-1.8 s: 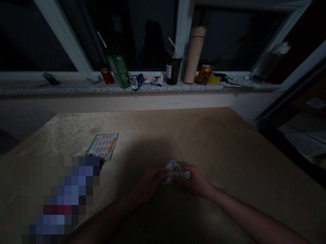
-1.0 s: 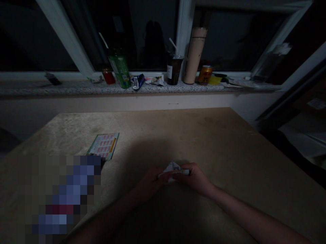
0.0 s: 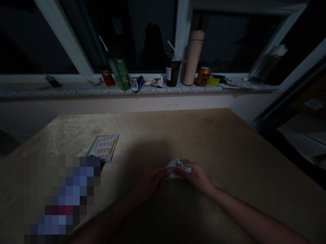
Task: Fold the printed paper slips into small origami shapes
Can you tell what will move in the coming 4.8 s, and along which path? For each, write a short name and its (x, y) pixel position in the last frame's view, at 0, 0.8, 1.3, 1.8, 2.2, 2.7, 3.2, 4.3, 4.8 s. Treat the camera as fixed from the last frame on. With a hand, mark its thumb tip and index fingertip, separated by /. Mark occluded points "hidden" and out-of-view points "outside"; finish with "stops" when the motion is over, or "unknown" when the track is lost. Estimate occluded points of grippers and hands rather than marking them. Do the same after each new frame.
folded printed paper slip: (175, 167) (172, 169) (172, 168) (171, 165) (170, 166) (174, 168) (173, 169) (176, 165) (172, 161)
left hand: (166, 168)/(161, 189) (162, 166)/(164, 182) (162, 165)/(165, 189) (160, 161)/(163, 185) (164, 167)/(165, 175) (169, 173)/(172, 172) (169, 171)/(173, 174) (167, 167)/(167, 176) (161, 163)/(160, 154)
right hand: (175, 170)/(174, 176) (178, 167)/(175, 180) (179, 164)/(177, 179) (187, 158)/(188, 173) (180, 163)/(180, 173) (174, 172)/(174, 178) (171, 176)/(175, 181) (175, 167)/(175, 170) (181, 165)/(178, 165)

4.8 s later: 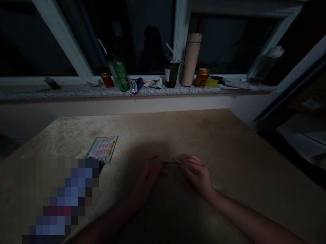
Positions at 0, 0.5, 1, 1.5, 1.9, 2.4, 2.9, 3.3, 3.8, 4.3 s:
folded printed paper slip: (171, 162) (168, 168) (162, 166) (162, 166) (163, 166) (163, 165) (164, 167) stops
left hand: (160, 165)/(159, 156) (166, 168)/(175, 172) (169, 173)/(170, 171) (169, 175)/(168, 178) (169, 174)/(168, 179) (168, 172)/(167, 176) (169, 175)/(169, 177) (172, 179)/(170, 186) (174, 182)/(171, 184) (170, 176)/(172, 187)
right hand: (180, 166)/(177, 166) (178, 174)/(172, 168) (174, 176)/(167, 168) (174, 180)/(168, 172) (176, 179)/(173, 173) (176, 177)/(175, 176) (172, 174)/(176, 180) (172, 177)/(174, 187) (172, 180)/(174, 191) (172, 179)/(175, 192)

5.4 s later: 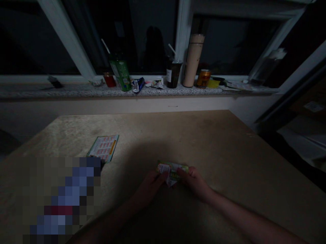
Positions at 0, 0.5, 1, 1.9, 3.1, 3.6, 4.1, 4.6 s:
folded printed paper slip: (172, 174) (172, 173) (175, 174) (179, 171) (179, 175) (178, 176) (174, 174) (173, 176)
left hand: (168, 171)/(171, 181) (166, 168)/(170, 176) (166, 167)/(170, 181) (169, 175)/(168, 188) (169, 176)/(166, 192) (171, 178)/(169, 193) (165, 171)/(162, 185) (166, 172)/(164, 187)
right hand: (177, 169)/(176, 187) (179, 166)/(176, 181) (183, 163)/(179, 179) (173, 173)/(172, 174) (172, 177)/(169, 180) (172, 178)/(167, 179) (180, 174)/(172, 174) (179, 171)/(178, 181)

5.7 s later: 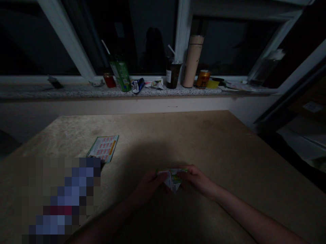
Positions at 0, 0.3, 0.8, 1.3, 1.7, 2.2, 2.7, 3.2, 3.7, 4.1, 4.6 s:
left hand: (168, 172)/(169, 188) (169, 176)/(170, 194) (168, 176)/(166, 199) (165, 172)/(166, 195) (169, 172)/(169, 186) (169, 174)/(171, 185) (169, 171)/(170, 176) (165, 170)/(166, 173) (166, 168)/(168, 177) (166, 169)/(169, 179) (162, 169)/(169, 171)
right hand: (177, 174)/(173, 180) (177, 177)/(169, 176) (178, 180)/(170, 179) (175, 178)/(168, 176) (175, 178)/(168, 170) (177, 166)/(180, 181) (175, 174)/(176, 183) (178, 167)/(183, 184) (178, 169)/(183, 182) (180, 169)/(184, 184) (173, 174)/(167, 180)

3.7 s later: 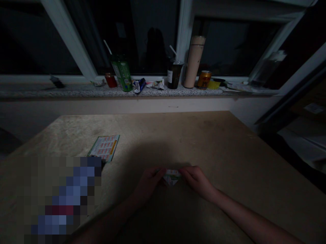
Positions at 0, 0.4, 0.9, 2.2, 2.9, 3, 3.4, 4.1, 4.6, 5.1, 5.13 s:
folded printed paper slip: (172, 176) (173, 176) (171, 178) (178, 178) (177, 176) (176, 176) (175, 176) (175, 175) (174, 181) (174, 186) (174, 186)
left hand: (167, 168)/(168, 178) (167, 169)/(169, 179) (163, 169)/(170, 171) (169, 174)/(171, 180) (170, 175)/(173, 178) (170, 173)/(173, 177) (167, 171)/(171, 176) (167, 170)/(171, 175) (167, 172)/(168, 181) (170, 177)/(173, 183) (170, 176)/(172, 183)
right hand: (178, 169)/(184, 182) (181, 169)/(184, 184) (174, 175)/(167, 180) (174, 175)/(172, 174) (174, 172)/(173, 174) (175, 171)/(173, 173) (176, 170)/(173, 174) (182, 165)/(177, 177) (179, 170)/(180, 186) (175, 175)/(175, 189) (174, 175)/(175, 189)

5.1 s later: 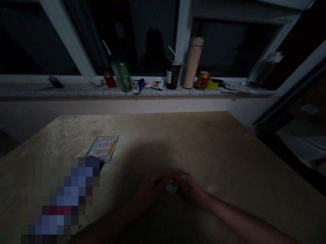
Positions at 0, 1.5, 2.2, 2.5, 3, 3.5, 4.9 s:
folded printed paper slip: (172, 186) (173, 176) (169, 169) (170, 169) (171, 164) (169, 167) (167, 169)
left hand: (168, 176)/(171, 183) (163, 168)/(165, 187) (154, 160)/(160, 182) (155, 161)/(160, 183) (156, 163)/(160, 161) (166, 169)/(168, 167) (168, 172)/(168, 174)
right hand: (173, 175)/(173, 189) (178, 167)/(172, 180) (179, 164)/(180, 178) (178, 165)/(177, 173) (178, 170)/(176, 165) (180, 170)/(174, 164) (174, 171)/(176, 184)

